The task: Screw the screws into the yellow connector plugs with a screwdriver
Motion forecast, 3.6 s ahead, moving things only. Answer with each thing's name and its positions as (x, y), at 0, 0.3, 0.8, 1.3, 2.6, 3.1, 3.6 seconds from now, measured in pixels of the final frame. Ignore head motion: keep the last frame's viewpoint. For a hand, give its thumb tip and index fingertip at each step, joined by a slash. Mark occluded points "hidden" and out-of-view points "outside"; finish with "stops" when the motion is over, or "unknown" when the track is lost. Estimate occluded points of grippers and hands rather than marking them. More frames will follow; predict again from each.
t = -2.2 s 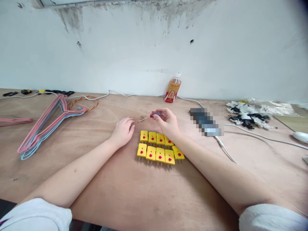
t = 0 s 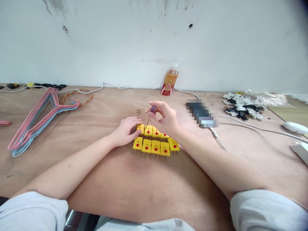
purple-handled screwdriver: (152, 114) (152, 115) (152, 114) (152, 115) (154, 121) (152, 120) (154, 118)
left hand: (140, 130)/(143, 124) (140, 130)/(144, 125) (140, 131)/(143, 125) (141, 129)/(143, 124) (147, 133)/(149, 128) (147, 133)/(149, 126) (147, 134)/(149, 125)
right hand: (149, 114)/(149, 105) (150, 114)/(149, 105) (151, 114)/(149, 106) (149, 114)/(148, 106) (151, 117)/(149, 111) (152, 117)/(149, 111) (153, 115)/(153, 111)

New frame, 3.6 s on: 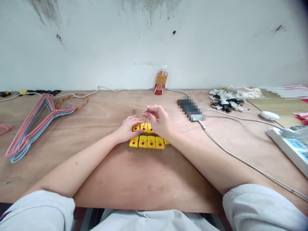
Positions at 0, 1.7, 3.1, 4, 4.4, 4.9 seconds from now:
purple-handled screwdriver: (147, 116) (143, 116) (144, 112) (143, 112) (143, 113) (140, 116)
left hand: (143, 131)/(144, 123) (143, 131)/(144, 124) (127, 119)/(122, 112) (128, 120)/(131, 116) (129, 121)/(130, 121) (132, 122)/(133, 123)
right hand: (146, 113)/(146, 109) (143, 116)/(138, 110) (146, 114)/(145, 111) (145, 112)/(148, 109) (145, 112)/(148, 109) (143, 117)/(138, 113)

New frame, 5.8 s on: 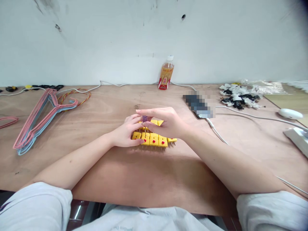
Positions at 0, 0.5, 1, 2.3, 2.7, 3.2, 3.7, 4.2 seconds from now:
purple-handled screwdriver: (146, 123) (145, 123) (144, 124) (146, 129) (142, 126) (148, 125) stops
left hand: (145, 141)/(151, 127) (144, 142)/(152, 132) (144, 142)/(150, 134) (146, 143)/(150, 135) unknown
right hand: (145, 122)/(135, 114) (145, 123)/(134, 117) (142, 126)/(133, 119) (138, 131)/(132, 125) (144, 126)/(132, 117) (143, 125)/(140, 119) (145, 122)/(147, 121) (144, 123)/(147, 124)

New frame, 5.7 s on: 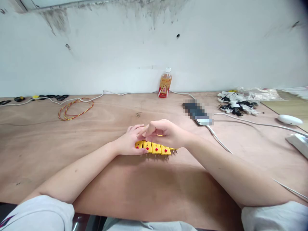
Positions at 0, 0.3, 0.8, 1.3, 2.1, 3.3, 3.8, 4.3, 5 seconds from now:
purple-handled screwdriver: (147, 137) (148, 134) (153, 134) (152, 134) (148, 134) (150, 135) (151, 133) (148, 136) (153, 127)
left hand: (149, 151)/(156, 136) (147, 151)/(152, 139) (146, 151)/(150, 141) stops
right hand: (146, 139)/(150, 140) (145, 135)/(151, 138) (147, 133)/(155, 135) (150, 134)/(154, 134) (146, 135)/(145, 132) (150, 137)/(148, 136) (143, 139)/(155, 132) (149, 136)/(142, 135) (152, 126)/(151, 120)

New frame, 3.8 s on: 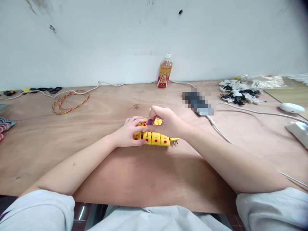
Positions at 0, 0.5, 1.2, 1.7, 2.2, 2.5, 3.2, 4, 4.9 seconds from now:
purple-handled screwdriver: (150, 124) (146, 128) (151, 118) (155, 103) (153, 104) (152, 105) (155, 102) (150, 109) (151, 110)
yellow connector plug: (143, 124) (144, 124) (145, 124) (145, 122) (145, 123) (143, 123) (135, 122) stops
yellow connector plug: (137, 136) (137, 136) (137, 136) (136, 138) (136, 139) (133, 138) (130, 136) (127, 135) (127, 135)
yellow connector plug: (147, 138) (147, 138) (147, 138) (146, 139) (144, 139) (141, 138) (135, 135) stops
right hand: (141, 131)/(154, 123) (148, 127)/(140, 127) (151, 117)/(149, 111) (157, 101)/(161, 101) (154, 105)/(158, 105) (153, 106)/(157, 106) (158, 100)/(160, 101) (155, 107)/(157, 106) (155, 109)/(157, 108)

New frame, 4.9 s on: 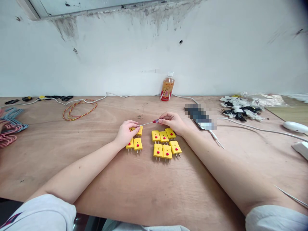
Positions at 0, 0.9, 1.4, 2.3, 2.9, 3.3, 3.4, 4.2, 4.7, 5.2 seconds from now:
purple-handled screwdriver: (154, 121) (153, 118) (159, 120) (158, 121) (158, 121) (157, 123) (157, 123) (158, 122) (159, 122) (160, 124)
left hand: (139, 128)/(140, 128) (141, 129)/(140, 130) (143, 134)/(144, 131) (142, 141)/(142, 133) (153, 140)/(153, 132) stops
right hand: (158, 121)/(160, 120) (155, 115)/(158, 110) (158, 118)/(154, 109) (158, 121)/(152, 113) (157, 119)/(152, 112) (155, 120)/(149, 115) (155, 121)/(148, 115) (158, 121)/(156, 113) (162, 123)/(158, 116) (158, 123)/(158, 115)

